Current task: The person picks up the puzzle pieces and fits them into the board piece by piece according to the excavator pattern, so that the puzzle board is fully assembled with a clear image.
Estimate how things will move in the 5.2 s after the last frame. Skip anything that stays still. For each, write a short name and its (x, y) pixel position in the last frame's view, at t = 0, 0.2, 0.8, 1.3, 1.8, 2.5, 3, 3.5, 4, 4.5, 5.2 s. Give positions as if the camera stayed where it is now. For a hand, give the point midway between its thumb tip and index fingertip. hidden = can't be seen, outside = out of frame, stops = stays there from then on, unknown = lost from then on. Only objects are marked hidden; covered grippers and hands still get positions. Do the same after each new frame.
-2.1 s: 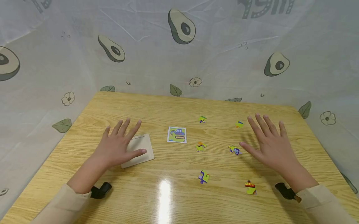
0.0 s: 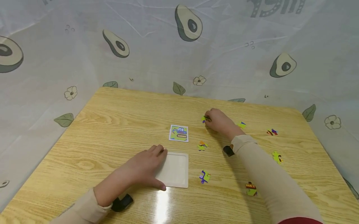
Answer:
green corner puzzle piece with excavator joint: (206, 119) (204, 120) (191, 124) (169, 156) (165, 160) (162, 159) (163, 160) (164, 159) stops
left hand: (170, 169) (170, 169) (164, 166) (162, 168) (163, 168) (163, 168) (165, 168) stops
right hand: (209, 120) (208, 120) (194, 125) (174, 155) (172, 160) (168, 159) (167, 161) (172, 161) (214, 150) (239, 152) (240, 152)

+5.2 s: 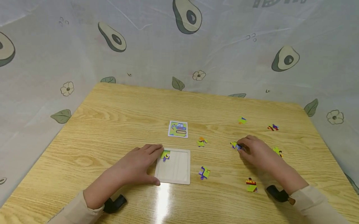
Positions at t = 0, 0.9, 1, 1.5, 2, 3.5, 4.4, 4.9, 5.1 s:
green puzzle piece with blue cab window: (236, 146) (211, 145) (205, 145) (182, 151) (174, 155) stops
green corner puzzle piece with purple cab edge: (205, 173) (205, 173) (205, 173) (205, 173) (205, 173) (205, 173) (203, 172) (202, 170) (200, 163)
right hand: (240, 149) (216, 147) (210, 148) (188, 153) (180, 157) (188, 158) (208, 173) (206, 169) (204, 164)

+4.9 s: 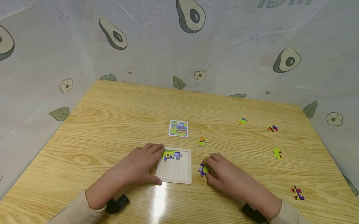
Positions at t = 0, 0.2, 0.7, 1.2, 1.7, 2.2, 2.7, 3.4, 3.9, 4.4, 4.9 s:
green corner puzzle piece with purple cab edge: (204, 170) (202, 164) (186, 156) stops
right hand: (207, 170) (205, 164) (191, 156) (190, 156) (190, 156) (189, 156) (188, 157) (188, 156) (188, 158) (205, 145) (208, 144)

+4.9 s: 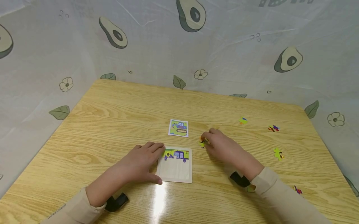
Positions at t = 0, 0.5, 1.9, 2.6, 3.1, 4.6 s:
green puzzle piece with orange bucket: (203, 142) (206, 143) (176, 161) (165, 162) stops
right hand: (208, 144) (210, 144) (180, 161) (171, 165) stops

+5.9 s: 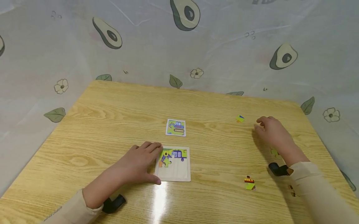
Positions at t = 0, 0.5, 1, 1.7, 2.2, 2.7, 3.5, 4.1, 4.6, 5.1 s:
purple and red puzzle piece with orange tab: hidden (272, 125) (272, 125) (253, 123) (215, 134) (184, 160) (174, 163) stops
right hand: (258, 124) (275, 126) (275, 126) (255, 124) (219, 136) (189, 158) (178, 163) stops

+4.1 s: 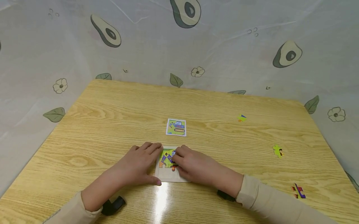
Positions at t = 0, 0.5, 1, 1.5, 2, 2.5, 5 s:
red and purple puzzle piece with striped track: (298, 191) (298, 191) (298, 191) (298, 191) (298, 191) hidden (296, 182)
right hand: (179, 165) (179, 165) (179, 165) (179, 166) (203, 163) (251, 168) (298, 183)

